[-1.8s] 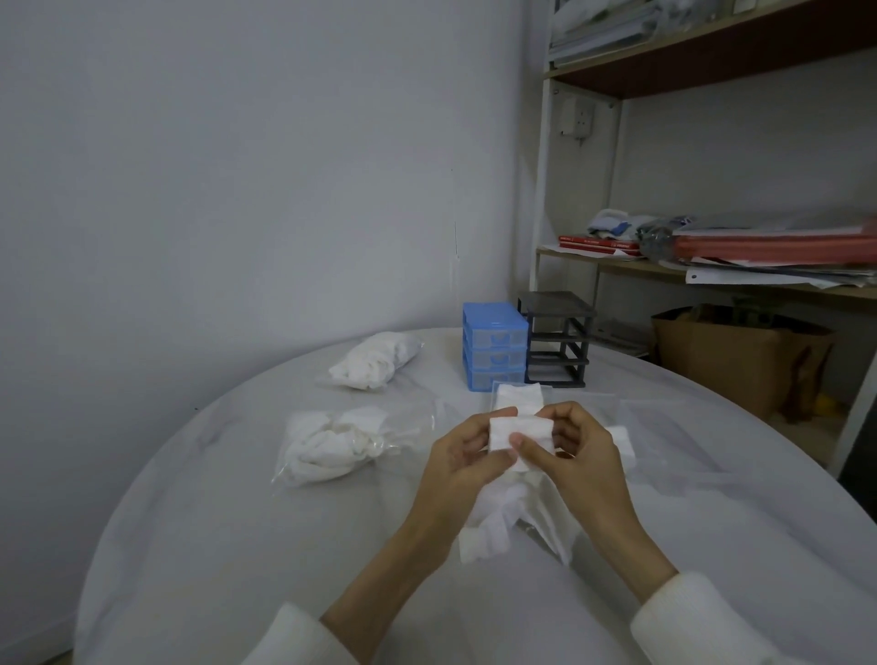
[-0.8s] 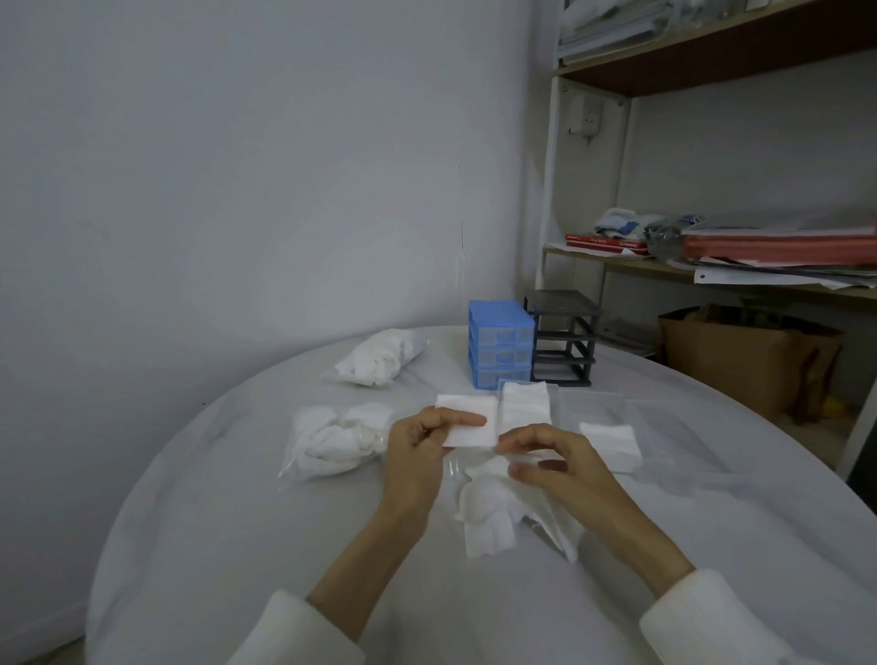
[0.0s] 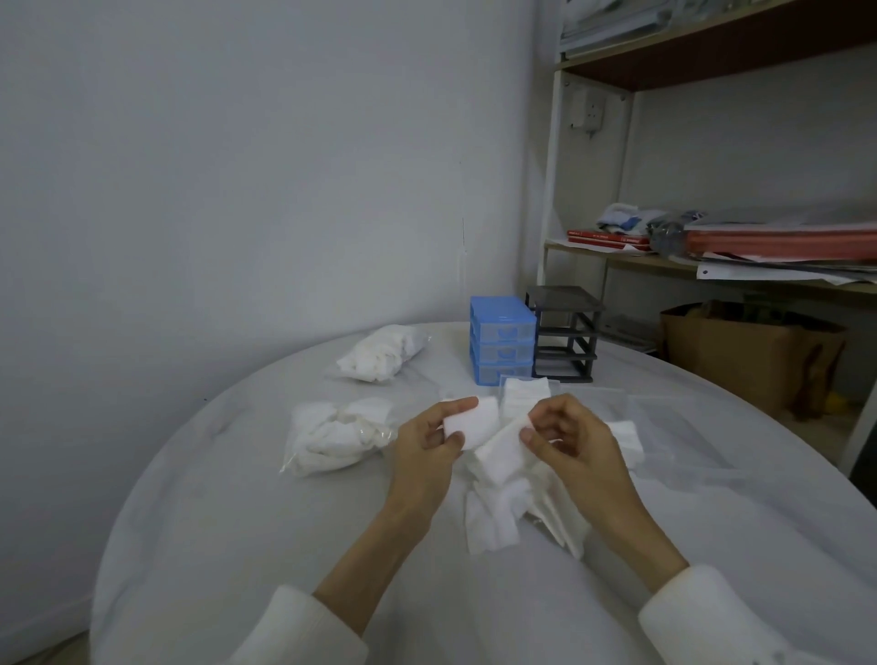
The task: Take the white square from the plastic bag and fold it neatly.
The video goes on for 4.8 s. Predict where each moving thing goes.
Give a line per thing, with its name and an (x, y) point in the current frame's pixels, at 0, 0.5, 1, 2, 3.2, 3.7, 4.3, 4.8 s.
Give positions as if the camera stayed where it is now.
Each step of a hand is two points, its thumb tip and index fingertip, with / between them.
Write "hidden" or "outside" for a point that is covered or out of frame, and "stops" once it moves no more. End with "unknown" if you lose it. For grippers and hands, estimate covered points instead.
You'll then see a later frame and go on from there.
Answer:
stack of white cotton squares: (471, 422) (477, 429) (498, 432) (499, 433) (456, 428) (456, 429) (459, 431) (473, 440)
white cotton square: (504, 450) (509, 432) (511, 432) hidden hidden hidden hidden hidden
white cotton square: hidden hidden hidden hidden (495, 473) (497, 474) (524, 433) (512, 441)
left hand: (459, 439)/(478, 402) (494, 449)/(500, 402) (487, 442)/(515, 405) (479, 435)/(503, 443) (451, 440)/(467, 407) (451, 441)/(468, 407) (453, 446)/(472, 411) (502, 459)/(503, 413)
right hand: (519, 430)/(527, 422) (526, 429)/(518, 416) (527, 430)/(517, 412) (521, 437)/(507, 416) (502, 480)/(498, 472) (516, 481)/(505, 470) (539, 440)/(534, 416) (520, 426)/(534, 410)

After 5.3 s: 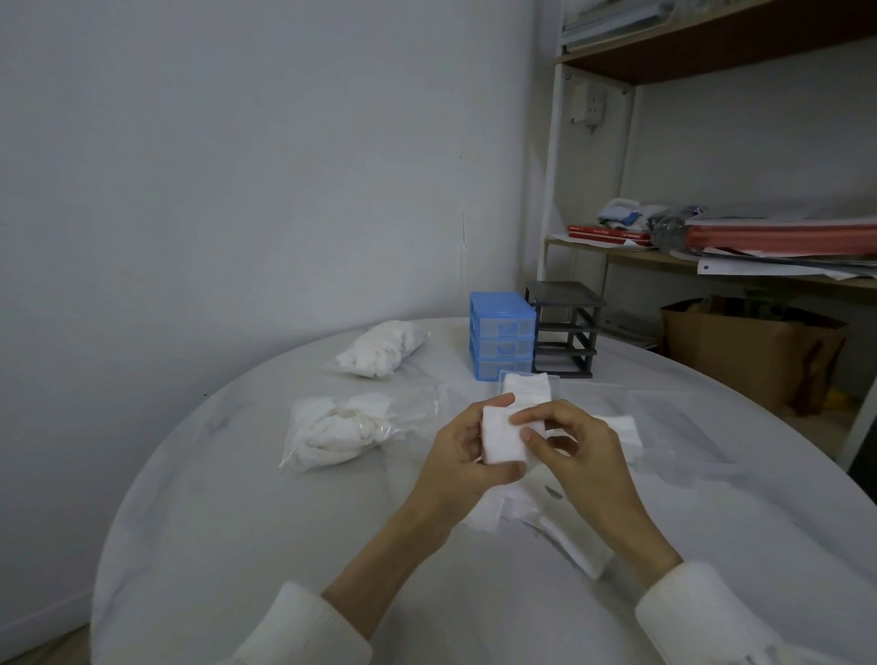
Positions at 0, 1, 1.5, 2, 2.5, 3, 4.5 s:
stack of white cotton squares: (504, 435) (502, 432) (482, 428) (483, 431) (482, 431) (474, 436) (504, 433)
white cotton square: hidden hidden (552, 469) (559, 468) (562, 437) (527, 429) (504, 433)
left hand: (530, 469)/(518, 402) (487, 430)/(512, 438) (479, 436)/(493, 414) (480, 437)/(493, 417) (475, 440)/(491, 418) (483, 443)/(496, 414) (488, 425)/(472, 412)
right hand: (520, 430)/(512, 421) (524, 429)/(514, 425) (556, 464)/(546, 443) (556, 470)/(544, 453) (534, 431)/(544, 429) (521, 429)/(538, 407) (518, 429)/(547, 420)

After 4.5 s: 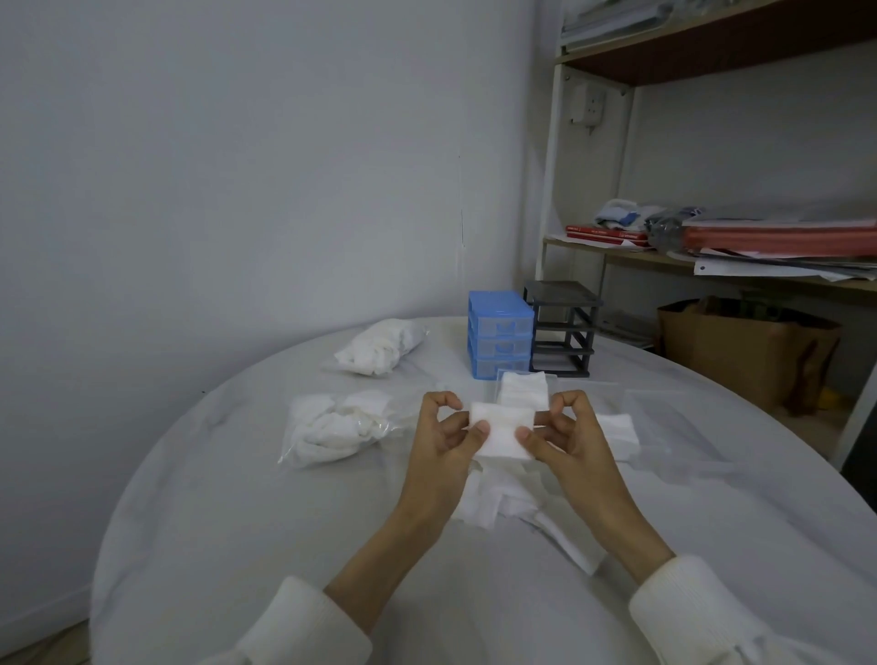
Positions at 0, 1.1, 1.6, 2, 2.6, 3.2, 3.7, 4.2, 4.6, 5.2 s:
stack of white cotton squares: (502, 431) (468, 429) (471, 426) (489, 431) (517, 435) (509, 434) (506, 430) (496, 429) (474, 426) (472, 421)
white cotton square: (510, 488) (508, 487) (511, 449) (518, 439) (521, 435) hidden hidden hidden hidden hidden
white cotton square: hidden hidden hidden hidden hidden hidden (486, 497) (486, 497) (486, 497) (513, 473)
left hand: (485, 422)/(470, 410) (461, 438)/(479, 411) (470, 438)/(484, 413) (497, 441)/(512, 416) (482, 442)/(508, 402) (493, 433)/(481, 409) (490, 437)/(511, 442) (481, 429)/(500, 418) (457, 428)/(479, 412) (456, 429)/(474, 408)
right hand: (515, 426)/(544, 417) (500, 488)/(499, 465) (504, 448)/(510, 428) (510, 436)/(533, 414) (513, 428)/(540, 403) (516, 426)/(546, 405) (519, 426)/(511, 429) (523, 436)/(515, 432) (496, 476)/(508, 471) (513, 450)/(522, 449)

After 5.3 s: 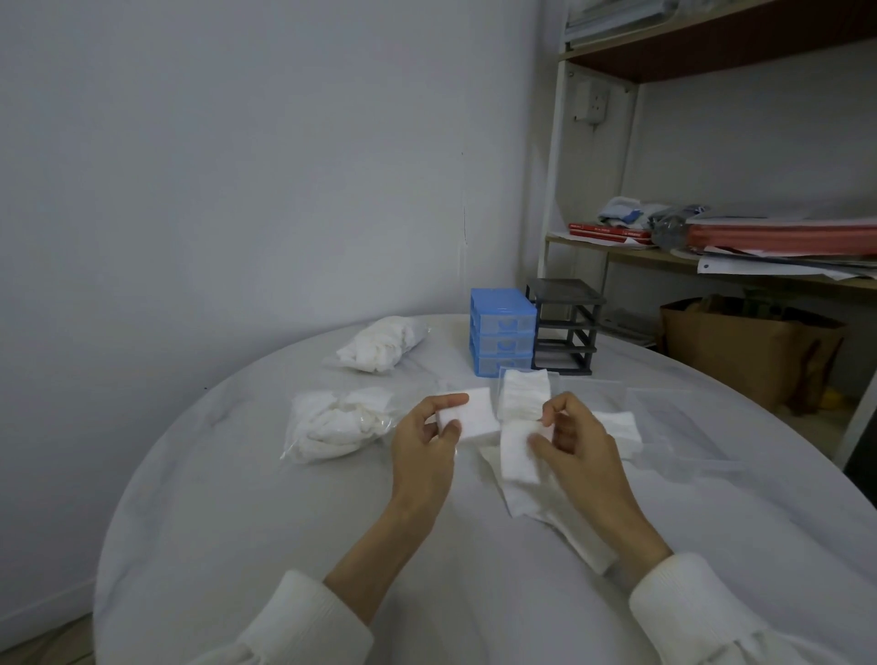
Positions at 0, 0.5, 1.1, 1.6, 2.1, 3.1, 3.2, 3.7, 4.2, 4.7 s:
stack of white cotton squares: (469, 414) (482, 423) (495, 424) (494, 426) (497, 426) (471, 439) (478, 441) (516, 445) (516, 444) (511, 437)
white cotton square: (522, 451) (498, 420) (495, 424) hidden hidden hidden hidden hidden hidden hidden
white cotton square: hidden (518, 486) (518, 486) (518, 486) (518, 486) (514, 455) (516, 451) (522, 446) (519, 444) hidden
left hand: (454, 425)/(471, 402) (484, 430)/(493, 401) (478, 412)/(492, 403) (472, 411)/(460, 396) (489, 433)/(509, 415) (487, 452)/(496, 423) (506, 459)/(506, 422) (491, 439)/(522, 415) (503, 438)/(520, 415) (497, 434)/(506, 400)
right hand: (527, 437)/(540, 433) (519, 420)/(515, 398) (507, 438)/(509, 406) (507, 430)/(508, 413) (526, 421)/(538, 398) (511, 438)/(515, 433) (513, 436)/(517, 429) (514, 431)/(534, 409) (513, 428)/(531, 407) (526, 416)/(546, 409)

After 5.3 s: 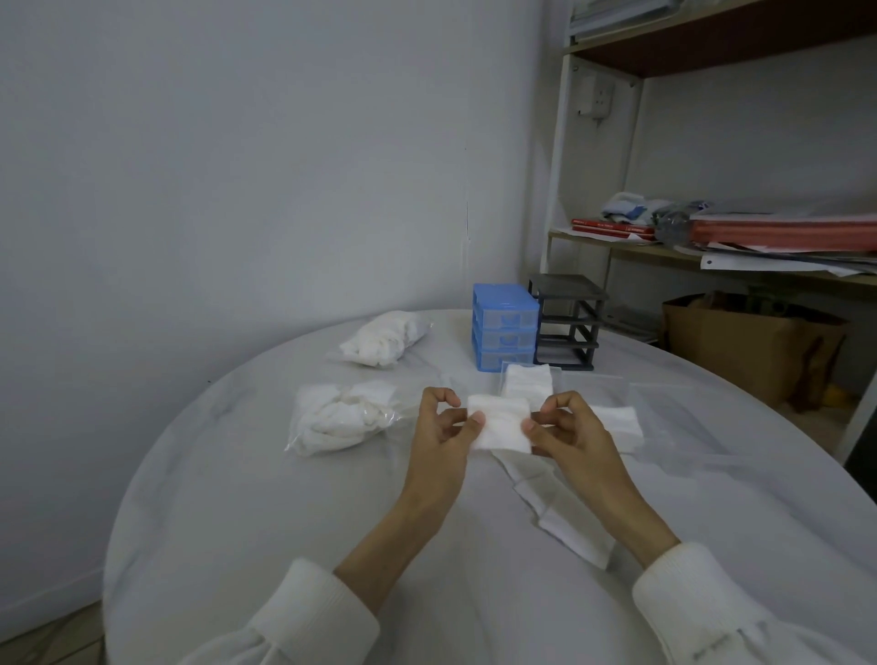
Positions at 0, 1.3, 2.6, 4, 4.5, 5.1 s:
stack of white cotton squares: (499, 424) (476, 415) (522, 426) (498, 426) (497, 425) (480, 412)
white cotton square: (526, 473) (513, 453) (527, 425) hidden hidden hidden
white cotton square: (575, 533) (575, 533) (575, 533) (567, 483) (540, 488) (548, 434)
left hand: (479, 412)/(467, 406) (456, 422)/(477, 407) (512, 430)/(500, 395) (478, 423)/(470, 406) (478, 421)/(467, 396) (458, 417)/(446, 418)
right hand: (522, 418)/(535, 415) (521, 446)/(523, 445) (506, 436)/(536, 403) (567, 463)/(575, 478) (544, 467)/(547, 466) (555, 415)/(555, 423)

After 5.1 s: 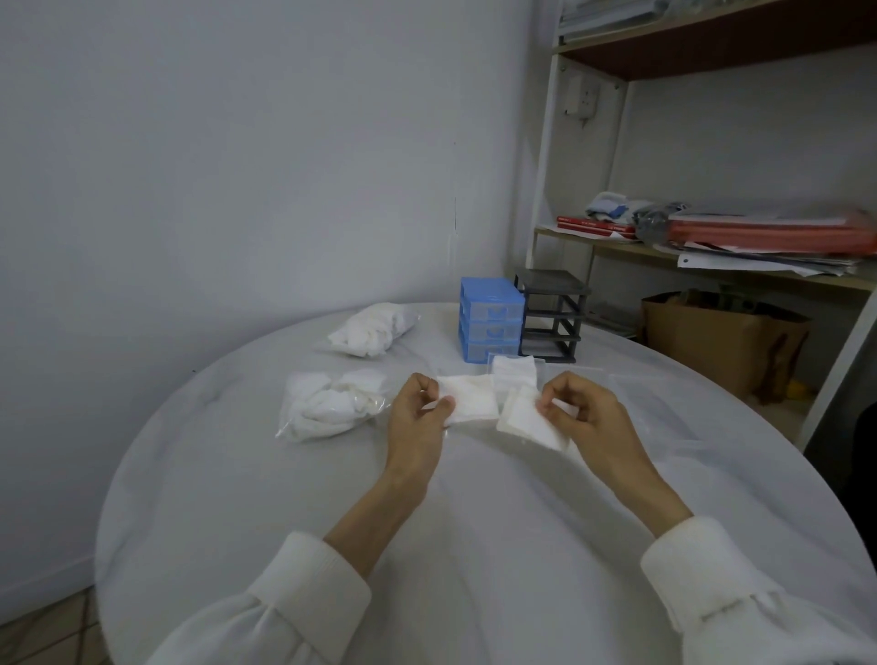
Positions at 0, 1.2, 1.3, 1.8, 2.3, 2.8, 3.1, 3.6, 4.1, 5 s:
stack of white cotton squares: (469, 399) (546, 352) (544, 350) (539, 346) (561, 357) (592, 353) (584, 367) (577, 374) (576, 375) hidden
white cotton square: (533, 418) (594, 402) (594, 401) (599, 387) (596, 403) (596, 403) (596, 403) (596, 403) hidden hidden
left hand: (447, 404)/(436, 404) (528, 355)/(553, 345) (526, 353)/(551, 342) (522, 350)/(548, 338) (542, 359)/(568, 349) (555, 356)/(582, 341) (575, 381)/(592, 377) (587, 387)/(579, 368) (582, 396)/(573, 376) (517, 367)/(519, 338)
right hand: (540, 402)/(539, 409) (590, 383)/(586, 382) (591, 381)/(587, 381) (593, 367)/(585, 368) (595, 342)/(597, 334) (603, 350)/(610, 338) (594, 366)/(603, 357) (593, 368)/(590, 355) (572, 397)/(569, 370) (551, 371)/(532, 349)

